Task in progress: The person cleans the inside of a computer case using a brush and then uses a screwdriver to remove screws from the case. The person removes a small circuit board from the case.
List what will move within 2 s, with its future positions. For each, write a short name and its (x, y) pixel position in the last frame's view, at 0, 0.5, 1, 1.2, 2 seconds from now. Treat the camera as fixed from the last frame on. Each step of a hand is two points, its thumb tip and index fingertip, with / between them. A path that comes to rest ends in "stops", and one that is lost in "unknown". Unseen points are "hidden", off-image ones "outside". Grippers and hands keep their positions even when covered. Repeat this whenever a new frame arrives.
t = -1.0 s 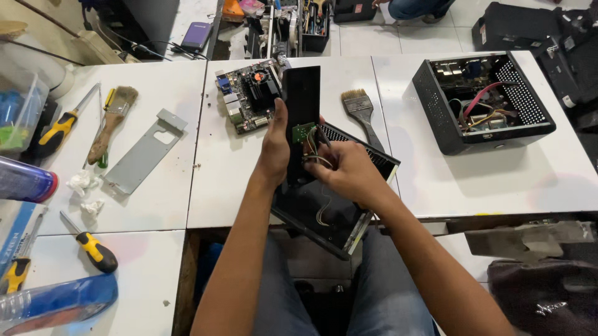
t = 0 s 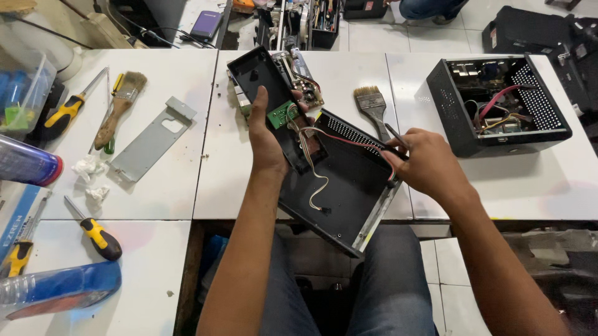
black front panel with green circuit board and wires: (277, 110) (248, 115) (286, 154) (283, 154) (280, 153)
empty black metal case tray: (338, 185) (358, 171) (393, 159) stops
yellow and black screwdriver: (400, 142) (431, 143) (475, 138) (471, 150) (345, 147)
left hand: (264, 88)/(291, 89) (226, 91)/(264, 96) (273, 125)/(294, 135) (265, 129)/(294, 136) (262, 133)/(275, 123)
right hand: (383, 155)/(388, 149) (412, 154)/(418, 149) (447, 147)/(456, 144) (452, 143)/(452, 134) (358, 162)/(332, 126)

